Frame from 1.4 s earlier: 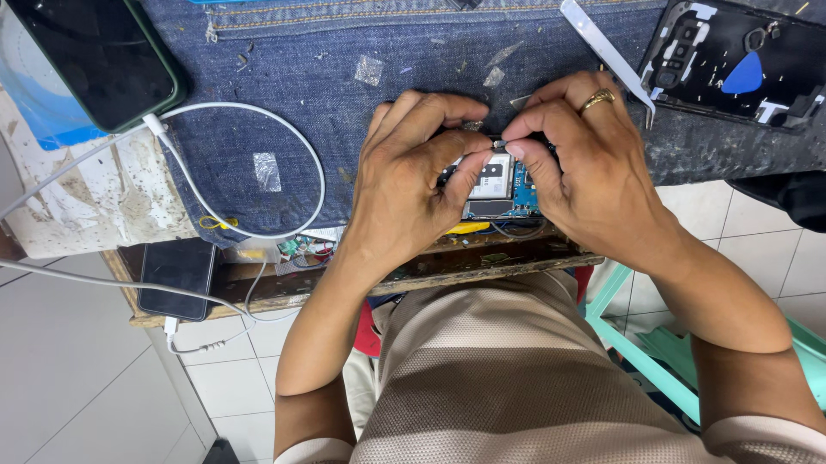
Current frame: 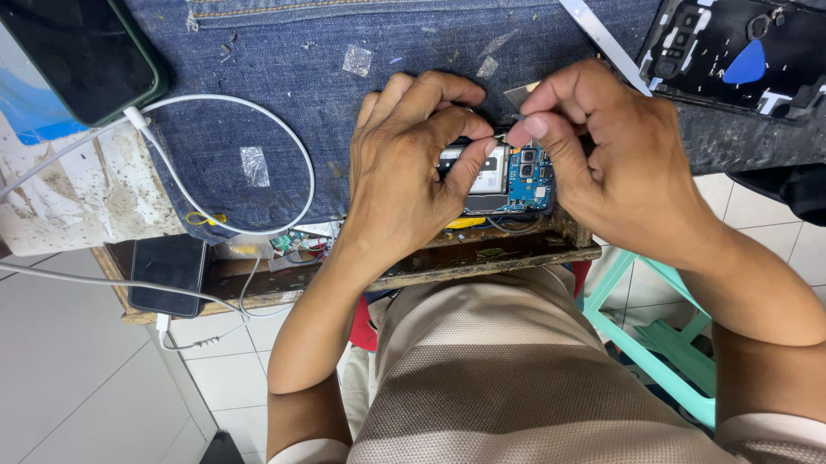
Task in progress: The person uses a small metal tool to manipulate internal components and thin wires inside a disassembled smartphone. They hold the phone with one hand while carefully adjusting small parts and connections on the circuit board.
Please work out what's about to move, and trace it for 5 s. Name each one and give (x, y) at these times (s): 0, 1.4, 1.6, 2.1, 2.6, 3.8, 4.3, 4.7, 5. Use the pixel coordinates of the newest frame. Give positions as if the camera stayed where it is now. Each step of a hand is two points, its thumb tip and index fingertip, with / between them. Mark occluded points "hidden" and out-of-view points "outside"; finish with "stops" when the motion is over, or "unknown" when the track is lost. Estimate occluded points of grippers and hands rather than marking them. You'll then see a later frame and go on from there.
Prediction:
tiny thin black and silver phone part: (499, 138) (494, 139) (489, 152) (455, 141) (456, 164) (487, 170) stops
left hand: (488, 151)/(480, 137) (482, 149)/(473, 133) (481, 160)/(472, 143) (441, 151)/(431, 141) (443, 170)/(434, 160) (479, 181)/(476, 164) (473, 176)/(470, 169) (472, 184)/(476, 170) (476, 187)/(474, 173)
right hand: (532, 117)/(541, 110) (508, 137)/(517, 127) (498, 141)/(507, 131) (537, 111)/(540, 104) (514, 134)/(517, 119) (499, 172)/(499, 153) (500, 180)/(499, 158) (496, 175)/(502, 160) (491, 176)/(506, 161)

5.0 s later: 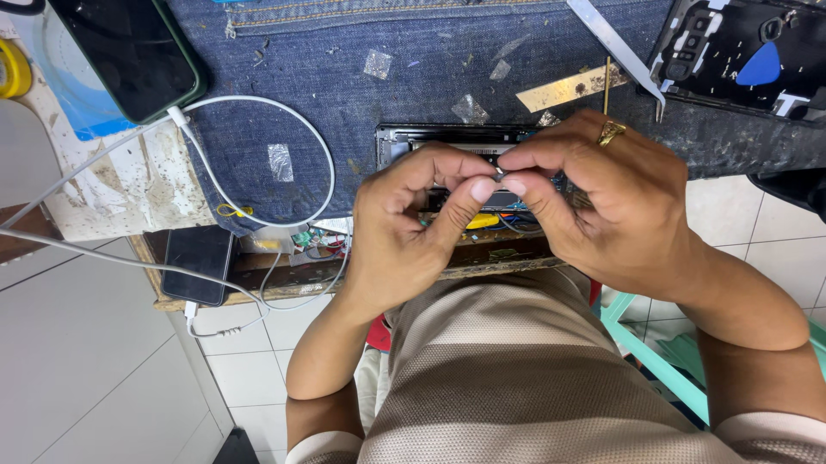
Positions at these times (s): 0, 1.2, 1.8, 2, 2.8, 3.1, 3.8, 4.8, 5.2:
tiny thin black and silver phone part: (498, 174) (501, 197) (503, 196) (500, 193) (501, 194) (501, 188) (493, 181) (500, 183) (510, 189)
left hand: (488, 187)/(487, 174) (494, 213)/(487, 194) (493, 200)/(482, 190) (488, 202)/(477, 195) (500, 220)/(497, 185) (505, 209)/(492, 181) (486, 195)/(482, 177) (497, 193)/(490, 180) (497, 197)/(491, 190)
right hand: (503, 176)/(518, 162) (499, 194)/(518, 186) (497, 200)/(523, 177) (509, 188)/(524, 181) (508, 182)/(526, 175) (508, 186)/(520, 172) (521, 175)/(531, 161) (512, 190)/(521, 174) (515, 191)/(530, 170)

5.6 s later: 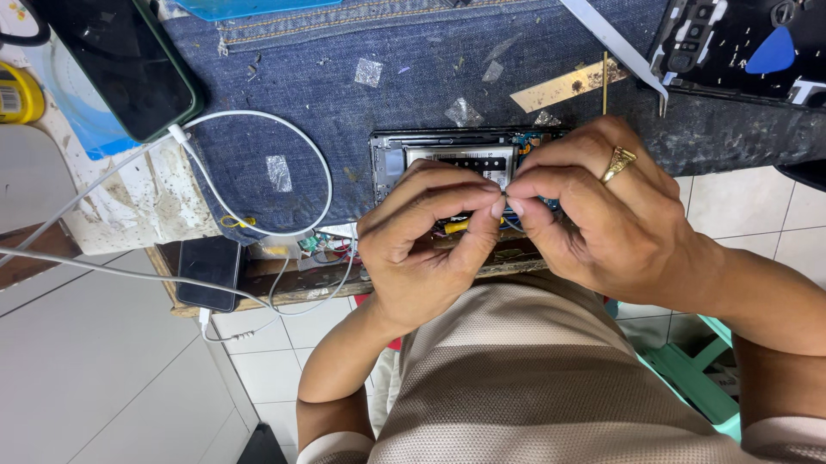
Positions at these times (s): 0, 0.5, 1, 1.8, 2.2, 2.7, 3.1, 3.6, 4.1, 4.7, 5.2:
tiny thin black and silver phone part: (503, 195) (503, 193) (499, 199) (503, 211) (520, 165) (500, 130) (491, 130) (501, 147) (502, 130) (512, 133) (513, 130)
left hand: (498, 205)/(491, 190) (486, 202)/(477, 177) (487, 205)/(474, 183) (488, 215)/(474, 181) (461, 194)/(474, 168) (458, 175)/(484, 128) (469, 166)/(472, 136) (490, 151)/(487, 135) (488, 139)/(490, 127) (492, 139)/(496, 125) (493, 141)/(501, 126)
right hand: (509, 193)/(524, 180) (525, 201)/(530, 183) (518, 212)/(525, 192) (519, 223)/(527, 202) (531, 176)/(540, 165) (512, 140)/(522, 127) (506, 145)/(516, 133) (515, 157)/(520, 140) (562, 134)/(566, 119) (532, 149)/(537, 131) (532, 144)/(535, 123)

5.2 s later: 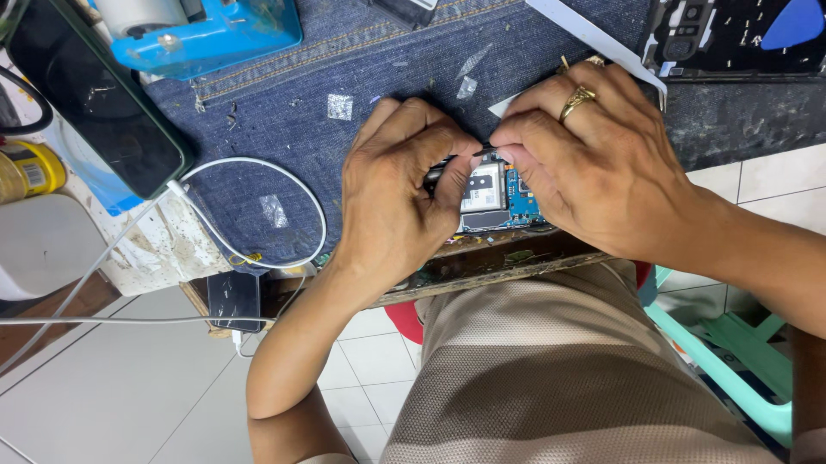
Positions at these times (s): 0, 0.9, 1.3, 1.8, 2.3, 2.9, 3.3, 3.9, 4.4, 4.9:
left hand: (468, 162)/(472, 149) (480, 165)/(474, 145) (477, 164)/(472, 148) (470, 163)/(468, 151) (470, 162)/(470, 144) (464, 161)/(464, 146) (465, 159)/(465, 144) (459, 161)/(467, 137) (448, 160)/(453, 140) (446, 184)/(450, 155)
right hand: (507, 161)/(505, 142) (499, 149)/(503, 126) (498, 154)/(509, 127) (503, 148)/(503, 111) (511, 153)/(492, 109) (502, 153)/(485, 105) (492, 155)/(465, 111) (478, 169)/(443, 130) (472, 178)/(436, 151) (472, 168)/(441, 156)

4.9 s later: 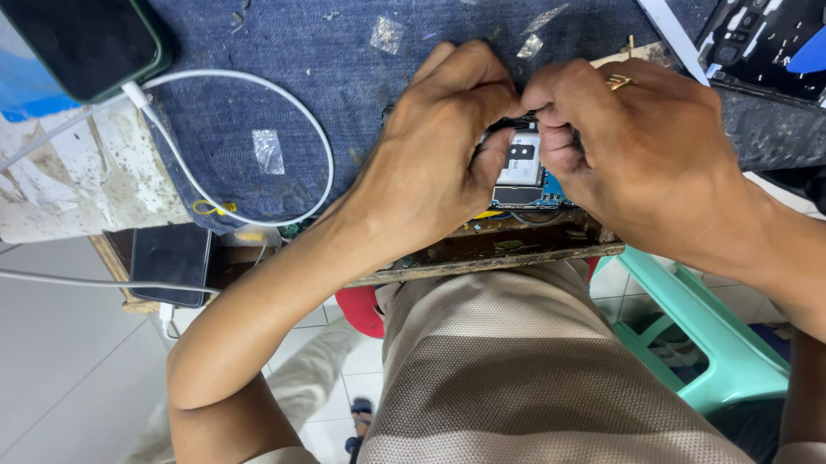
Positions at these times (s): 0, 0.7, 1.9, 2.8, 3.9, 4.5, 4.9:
left hand: (499, 145)/(519, 112) (496, 130)/(503, 116) (500, 138)/(522, 108) (498, 133)/(512, 112) (501, 132)/(511, 117) (499, 139)/(511, 105) (498, 217)/(487, 122)
right hand: (544, 128)/(537, 102) (541, 127)/(520, 116) (547, 118)/(542, 89) (535, 97)/(522, 38) (533, 102)/(519, 39) (530, 114)/(527, 96) (520, 114)/(507, 33)

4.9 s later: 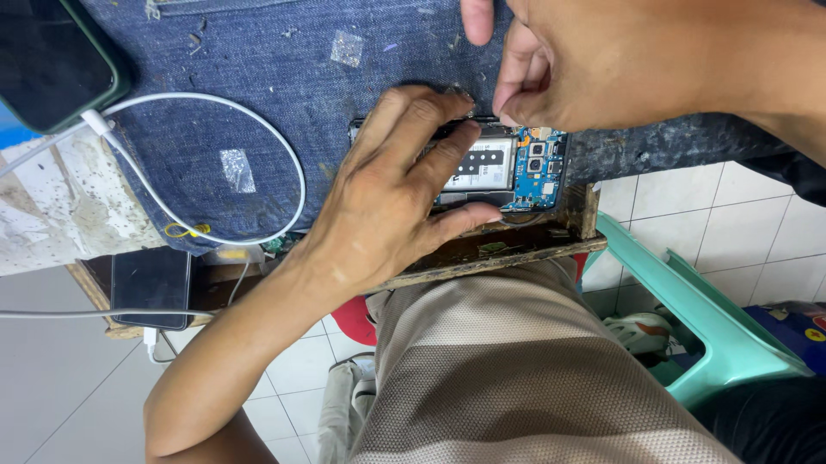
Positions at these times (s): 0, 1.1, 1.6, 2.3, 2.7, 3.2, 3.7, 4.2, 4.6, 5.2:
right hand: (506, 117)/(492, 36) (489, 109)/(473, 44) (498, 109)/(486, 38) (506, 103)/(481, 44) (524, 109)/(481, 43) (513, 101)/(476, 43) (528, 99)/(484, 48) (528, 109)/(514, 91) (516, 154)/(509, 114) (498, 151)/(489, 133)

